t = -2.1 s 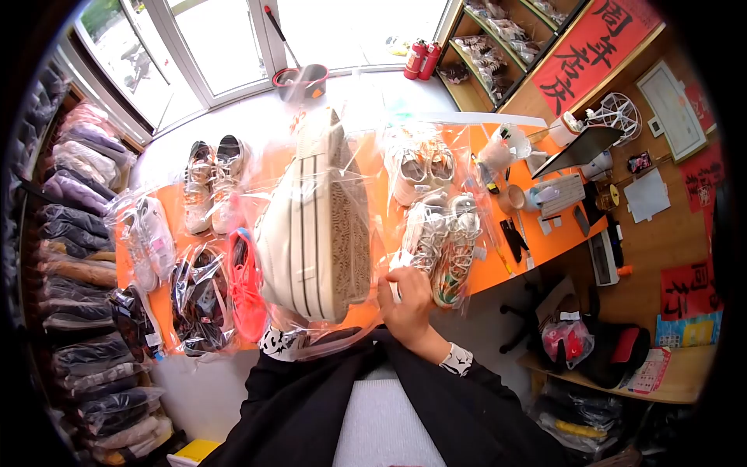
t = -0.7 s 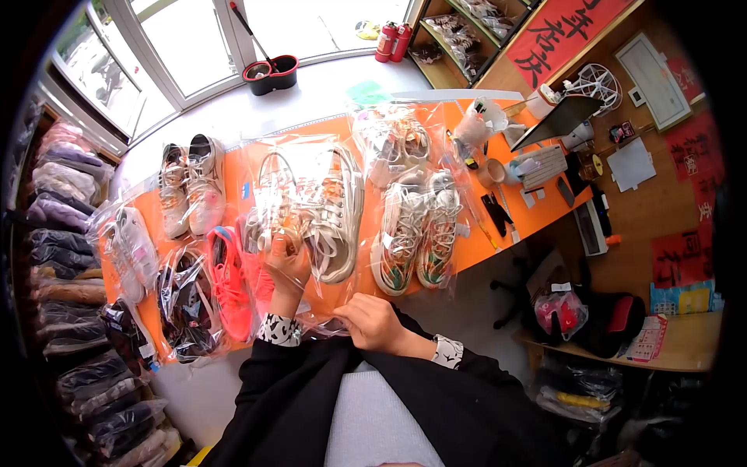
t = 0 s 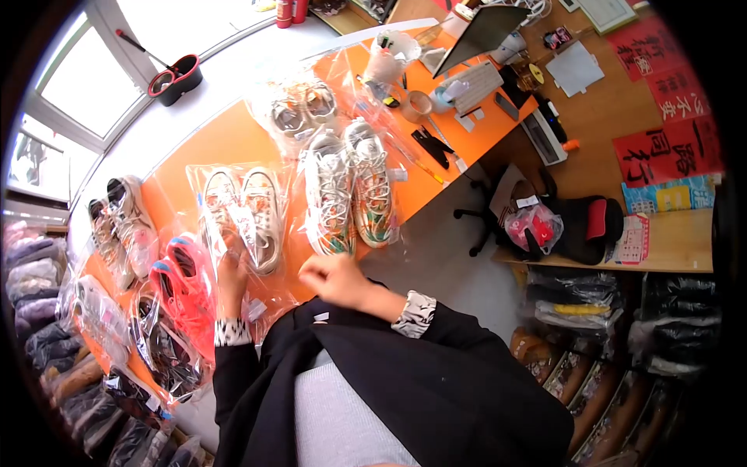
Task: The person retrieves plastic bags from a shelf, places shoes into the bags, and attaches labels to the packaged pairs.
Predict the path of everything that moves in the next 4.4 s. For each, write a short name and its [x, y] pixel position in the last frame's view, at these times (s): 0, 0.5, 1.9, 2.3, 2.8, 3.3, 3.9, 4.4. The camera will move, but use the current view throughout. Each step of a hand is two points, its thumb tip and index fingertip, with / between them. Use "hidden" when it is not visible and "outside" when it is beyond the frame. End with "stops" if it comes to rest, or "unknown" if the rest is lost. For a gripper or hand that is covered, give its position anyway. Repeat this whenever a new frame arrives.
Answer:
white printed label: [398, 174] [396, 175] [337, 221] [314, 252] [305, 302] [305, 310] [323, 309] [366, 299]
left hand: [240, 254]/[230, 245] [179, 275]/[183, 262] [307, 219]/[307, 218] [305, 253]/[305, 252] [296, 274]/[301, 281] [296, 282]/[301, 287] [312, 285]/[314, 288] [348, 284]/[351, 285]
right hand: [308, 273]/[310, 272] [400, 180]/[412, 179] [343, 221]/[327, 200] [322, 235]/[322, 215] [311, 280]/[303, 269] [307, 289]/[303, 280] [322, 289]/[321, 281] [363, 284]/[365, 276]

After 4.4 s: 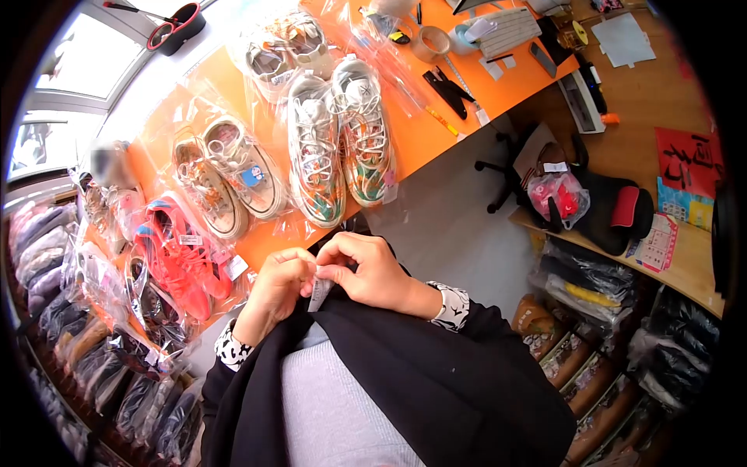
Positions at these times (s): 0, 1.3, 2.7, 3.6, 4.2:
white printed label: [319, 293] [306, 287] [355, 227] [359, 218] [357, 218]
left hand: [309, 265]/[313, 266] [292, 258]/[296, 262] [229, 143]/[240, 138] [247, 138]/[247, 142] [244, 141]/[245, 141]
right hand: [321, 271]/[324, 262] [303, 264]/[302, 256] [362, 212]/[372, 205] [368, 206]/[379, 201] [366, 206]/[376, 201]

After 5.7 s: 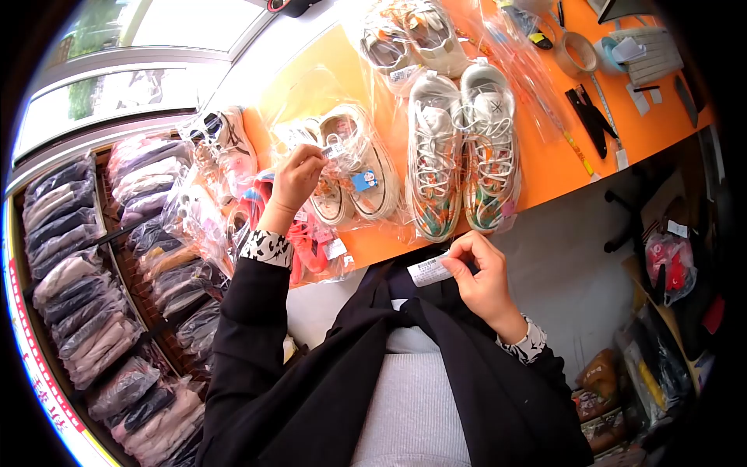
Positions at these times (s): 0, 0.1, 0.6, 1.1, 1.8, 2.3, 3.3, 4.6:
beige sneakers in a clear plastic bag: [342, 167] [341, 167] [342, 166] [321, 182] [327, 171] [334, 166] [323, 148] [315, 151]
white printed label: [430, 271] [428, 270] [426, 266] [384, 267] [385, 243] [386, 229] [346, 220] [328, 215]
left hand: [324, 161]/[320, 164] [323, 160]/[319, 164] [323, 157]/[318, 144] [298, 127]/[296, 130] [340, 207]/[341, 210] [334, 207]/[321, 194] [371, 224]/[368, 231] [306, 262]/[306, 260]
right hand: [443, 258]/[456, 257] [443, 259]/[455, 257] [442, 256]/[454, 254] [412, 245]/[421, 242] [387, 267]/[395, 268] [415, 205]/[427, 205] [367, 215]/[380, 203] [299, 94]/[319, 59]

